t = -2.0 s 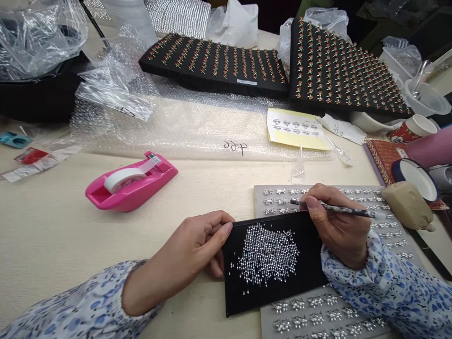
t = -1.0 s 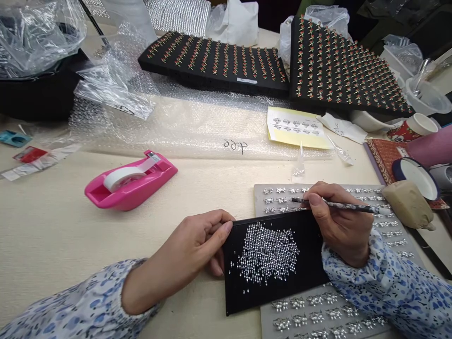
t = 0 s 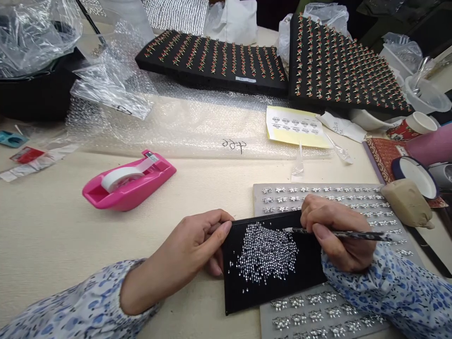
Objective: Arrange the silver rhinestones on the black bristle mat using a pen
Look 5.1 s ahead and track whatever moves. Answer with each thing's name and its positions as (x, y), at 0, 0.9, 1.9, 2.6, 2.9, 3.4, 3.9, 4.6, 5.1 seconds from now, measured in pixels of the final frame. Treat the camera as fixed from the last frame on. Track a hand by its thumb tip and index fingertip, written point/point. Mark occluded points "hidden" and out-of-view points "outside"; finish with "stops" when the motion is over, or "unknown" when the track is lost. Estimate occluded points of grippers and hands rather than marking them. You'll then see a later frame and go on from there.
patterned rhinestone picker pen: (339, 234) (329, 208) (330, 209) (341, 231) (352, 217) (330, 208) (331, 207) (352, 220) (339, 227)
right hand: (314, 231)/(309, 237) (307, 202)/(301, 203) (305, 204)/(301, 205) (314, 228)/(310, 234) (319, 210)/(312, 213) (309, 203)/(303, 204) (310, 202)/(303, 203) (325, 212)/(317, 218) (316, 225)/(312, 232)

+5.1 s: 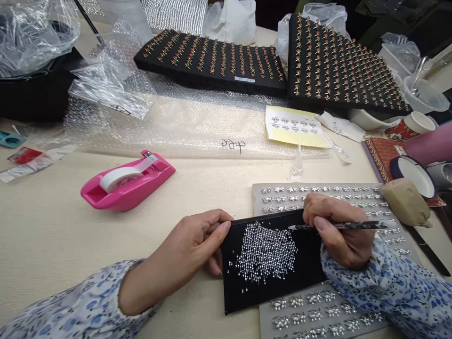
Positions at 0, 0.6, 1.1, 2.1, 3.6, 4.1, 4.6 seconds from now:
patterned rhinestone picker pen: (338, 226) (327, 210) (326, 209) (343, 236) (325, 196) stops
right hand: (315, 225)/(311, 231) (301, 206)/(299, 207) (298, 206)/(298, 206) (317, 230)/(312, 237) (302, 193)/(301, 193) stops

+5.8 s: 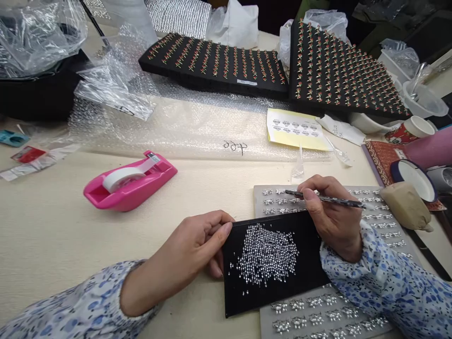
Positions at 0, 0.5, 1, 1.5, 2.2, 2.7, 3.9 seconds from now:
patterned rhinestone picker pen: (326, 199) (323, 198) (324, 199) (348, 217) (356, 228) (328, 200) (324, 202)
right hand: (306, 193)/(302, 192) (304, 194)/(300, 193) (305, 194)/(301, 193) (321, 213)/(314, 219) (327, 219)/(318, 224) (303, 197)/(302, 196) (296, 199)/(297, 198)

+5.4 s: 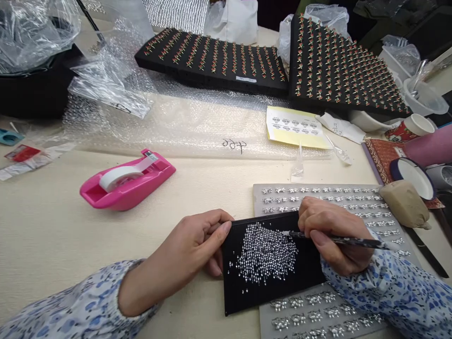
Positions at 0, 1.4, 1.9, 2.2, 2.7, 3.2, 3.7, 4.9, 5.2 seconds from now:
patterned rhinestone picker pen: (338, 240) (343, 208) (335, 237) (356, 219) (328, 200) stops
right hand: (313, 234)/(307, 243) (315, 204)/(307, 206) (309, 234)/(302, 239) (321, 208)/(314, 210) (308, 195)/(302, 194) (302, 198)/(299, 196) stops

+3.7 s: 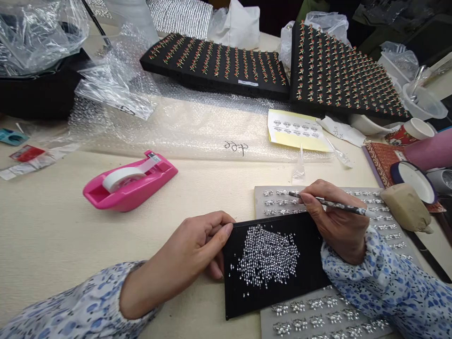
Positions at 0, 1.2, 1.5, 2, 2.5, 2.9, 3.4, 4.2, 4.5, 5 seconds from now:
patterned rhinestone picker pen: (328, 203) (330, 203) (326, 202) (331, 204) (329, 203) (330, 203) (339, 204) outside (411, 193) (353, 215)
black mat with silver rhinestones: (276, 264) (276, 264) (276, 264) (276, 264) (276, 264) (276, 263) (278, 263) (290, 266) (310, 267) (300, 257)
left hand: (240, 227)/(242, 231) (240, 227)/(242, 232) (239, 229)/(242, 231) (241, 229)/(243, 232) (240, 228)/(242, 231) (239, 229)/(241, 232) (239, 228)/(241, 233) (248, 230)/(243, 242) (267, 228)/(260, 243) (258, 224)/(255, 238)
right hand: (303, 199)/(301, 197) (304, 199)/(302, 197) (303, 199)/(301, 197) (306, 198)/(304, 198) (306, 198)/(304, 197) (306, 199)/(304, 198) (313, 197)/(309, 196) (438, 193)/(426, 205) (388, 185)/(373, 194) (328, 217)/(323, 212)

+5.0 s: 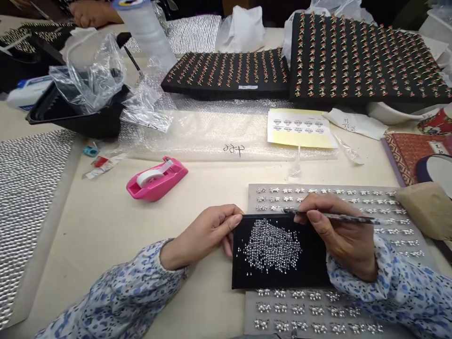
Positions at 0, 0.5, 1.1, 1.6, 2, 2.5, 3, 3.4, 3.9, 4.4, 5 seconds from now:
patterned rhinestone picker pen: (331, 216) (319, 233) (318, 238) (320, 220) (316, 218) (316, 217) (315, 218) (317, 217) (319, 226) (314, 232) (319, 235)
right hand: (308, 216)/(301, 211) (302, 233)/(292, 230) (294, 233)/(285, 234) (300, 216)/(292, 215) (297, 217)/(290, 214) (297, 214)/(290, 213) (296, 216)/(289, 215) (297, 216)/(290, 215) (300, 225)/(291, 222) (299, 232)/(289, 230) (300, 233)/(291, 233)

